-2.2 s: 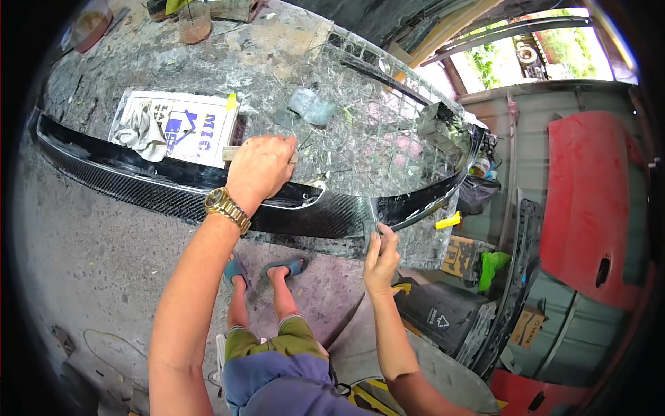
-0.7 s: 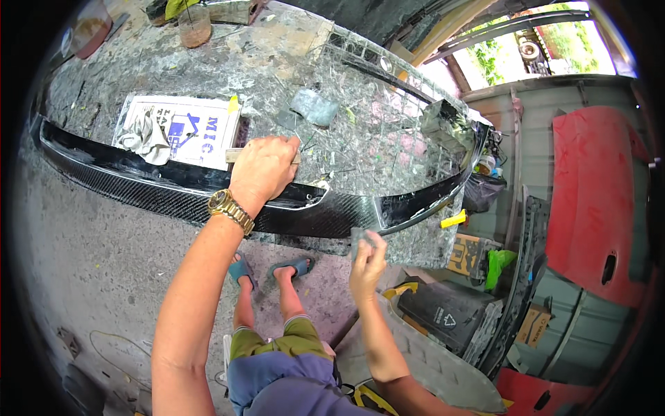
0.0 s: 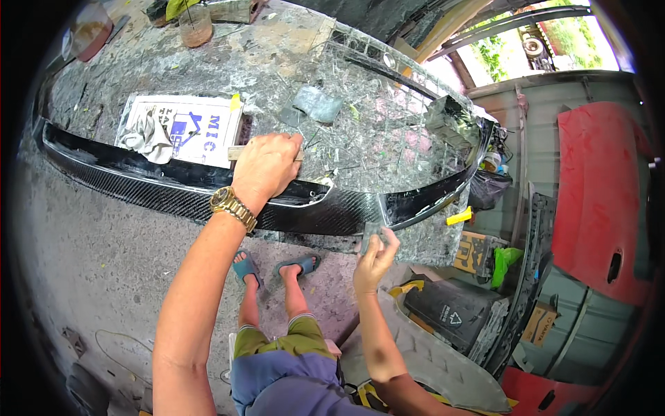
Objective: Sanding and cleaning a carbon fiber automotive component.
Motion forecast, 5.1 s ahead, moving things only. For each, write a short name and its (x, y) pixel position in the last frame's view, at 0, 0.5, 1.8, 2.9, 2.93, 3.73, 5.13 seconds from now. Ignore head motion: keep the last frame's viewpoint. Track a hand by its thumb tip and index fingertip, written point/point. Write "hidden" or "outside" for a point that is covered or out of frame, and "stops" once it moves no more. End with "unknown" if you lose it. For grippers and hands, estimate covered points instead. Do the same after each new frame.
folded gray sandpaper: (373, 236) (351, 266) (401, 265) (366, 255) (365, 258) (382, 248) (381, 259)
flat wooden sanding stick: (263, 154) (262, 155) hidden (329, 254) (329, 256) (337, 284) (339, 269)
left hand: (292, 156)/(288, 148) (291, 157)/(286, 148) (413, 279)/(394, 271) (350, 256)/(343, 250) (353, 256)/(346, 249) (379, 278)/(376, 231) (356, 267)/(361, 256)
right hand: (372, 236)/(378, 227) (351, 270)/(357, 240) (408, 269)/(412, 261) (383, 243)/(376, 241) (379, 245)/(372, 241) (386, 252)/(370, 246) (378, 259)/(382, 240)

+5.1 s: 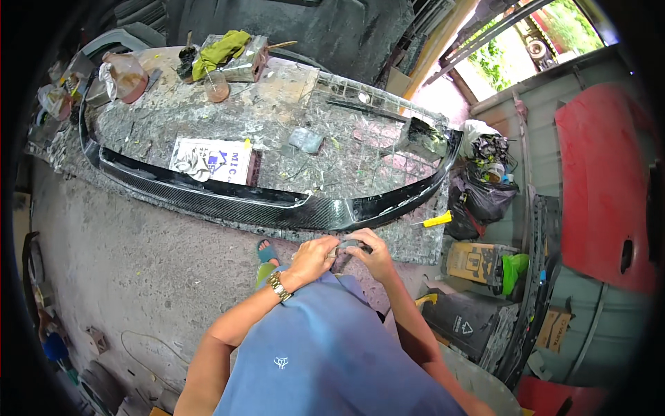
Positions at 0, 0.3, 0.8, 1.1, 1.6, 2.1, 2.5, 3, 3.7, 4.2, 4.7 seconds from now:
folded gray sandpaper: (351, 245) (352, 251) (374, 256) (375, 241) (375, 234) (369, 236) (379, 232) (365, 238) (370, 229) (368, 233) (368, 235)
flat wooden sanding stick: (320, 253) (306, 233) (281, 196) (279, 174) stops
left hand: (333, 252)/(336, 243) (339, 258)/(342, 251) (314, 199)/(311, 192) (304, 174)/(294, 171) stops
right hand: (349, 246)/(351, 231) (349, 252)/(350, 246) (372, 248)/(373, 247) (370, 240)/(375, 235) (371, 235)/(377, 228) (365, 234)/(366, 228) (371, 231)/(375, 224) (364, 233)/(364, 227) stops

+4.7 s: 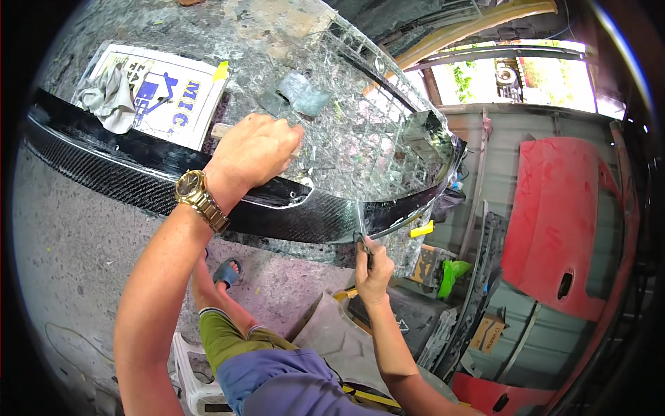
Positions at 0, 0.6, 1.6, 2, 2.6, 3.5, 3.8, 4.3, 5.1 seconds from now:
folded gray sandpaper: (366, 249) (373, 240) (344, 261) (366, 251) (351, 249) (366, 247) (381, 246) (367, 245) (369, 236)
right hand: (363, 243)/(367, 234) (368, 242)/(373, 234) (345, 273)/(339, 242) (361, 255)/(373, 243) (342, 250)/(350, 239) (366, 241)/(370, 233) (374, 241)/(382, 233) (362, 243)/(367, 234) (359, 242)/(366, 233)

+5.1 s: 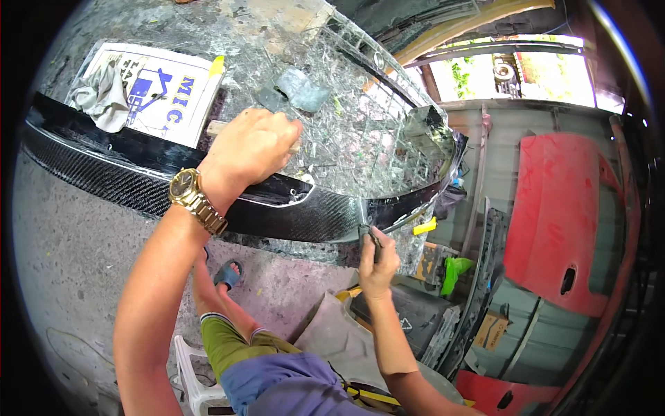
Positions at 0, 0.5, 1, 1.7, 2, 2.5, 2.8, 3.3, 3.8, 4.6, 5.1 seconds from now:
folded gray sandpaper: (370, 236) (412, 240) (377, 208) (356, 224) (372, 219) (393, 200) (397, 209) (384, 238) (379, 244) (380, 252) (392, 257)
flat wooden sanding stick: (249, 135) (258, 136) (237, 125) (220, 118) (219, 118) (221, 121) (223, 124) hidden hidden hidden hidden
left hand: (295, 142)/(285, 134) (289, 146)/(291, 139) (270, 127)/(266, 129) (255, 110)/(255, 114) (252, 111)/(252, 114) (255, 110)/(253, 113) (262, 105)/(258, 104) (380, 243)/(367, 233) (371, 256)/(366, 244) (377, 280)/(360, 281) (370, 277)/(361, 283)
right hand: (359, 242)/(366, 233) (403, 242)/(399, 219) (374, 212)/(367, 199) (359, 228)/(361, 213) (371, 227)/(369, 212) (385, 210)/(375, 197) (397, 207)/(383, 193) (395, 223)/(397, 221) (383, 221)/(384, 227) (402, 216)/(398, 222) (404, 232)/(407, 205)

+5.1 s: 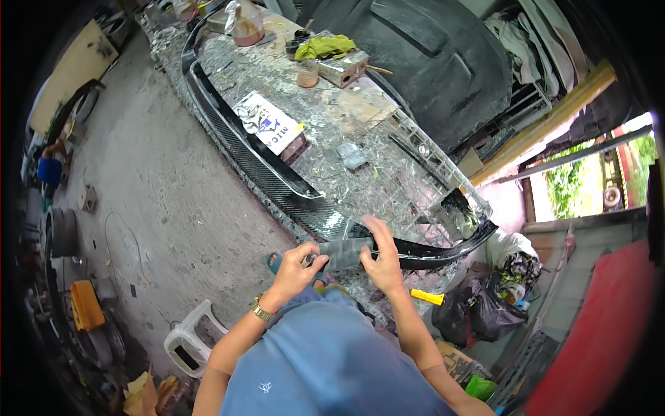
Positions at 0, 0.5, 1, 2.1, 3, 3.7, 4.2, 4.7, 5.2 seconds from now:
folded gray sandpaper: (346, 253) (343, 261) (347, 258) (362, 271) (350, 233) (349, 234) (351, 232) (350, 234) (358, 235)
flat wooden sanding stick: hidden (304, 270) (306, 268) hidden (286, 213) stops
left hand: (324, 255)/(317, 256) (340, 262)/(337, 246) (330, 268)/(332, 258) (350, 280)/(347, 280) (309, 199)/(302, 182) (314, 201)/(307, 182) stops
right hand: (362, 241)/(368, 222) (349, 252)/(348, 252) (344, 257)/(345, 248) (355, 277)/(359, 278) (345, 237)/(352, 231) (346, 239)/(352, 231) (348, 237)/(353, 230) stops

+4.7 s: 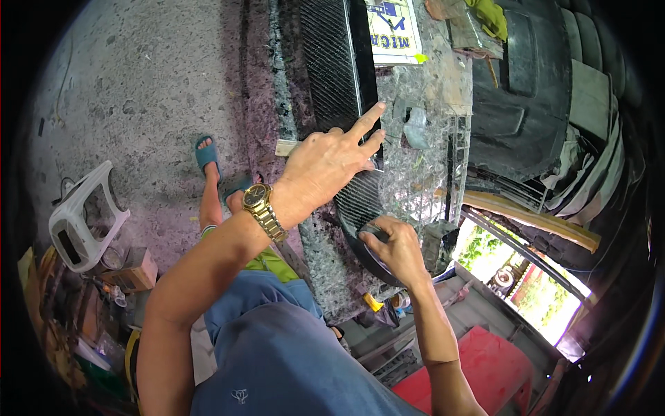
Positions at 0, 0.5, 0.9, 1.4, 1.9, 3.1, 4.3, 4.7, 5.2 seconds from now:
folded gray sandpaper: (372, 231) (382, 241) (374, 231) (373, 233) (367, 229) (376, 226) (367, 228) (369, 230) (363, 224)

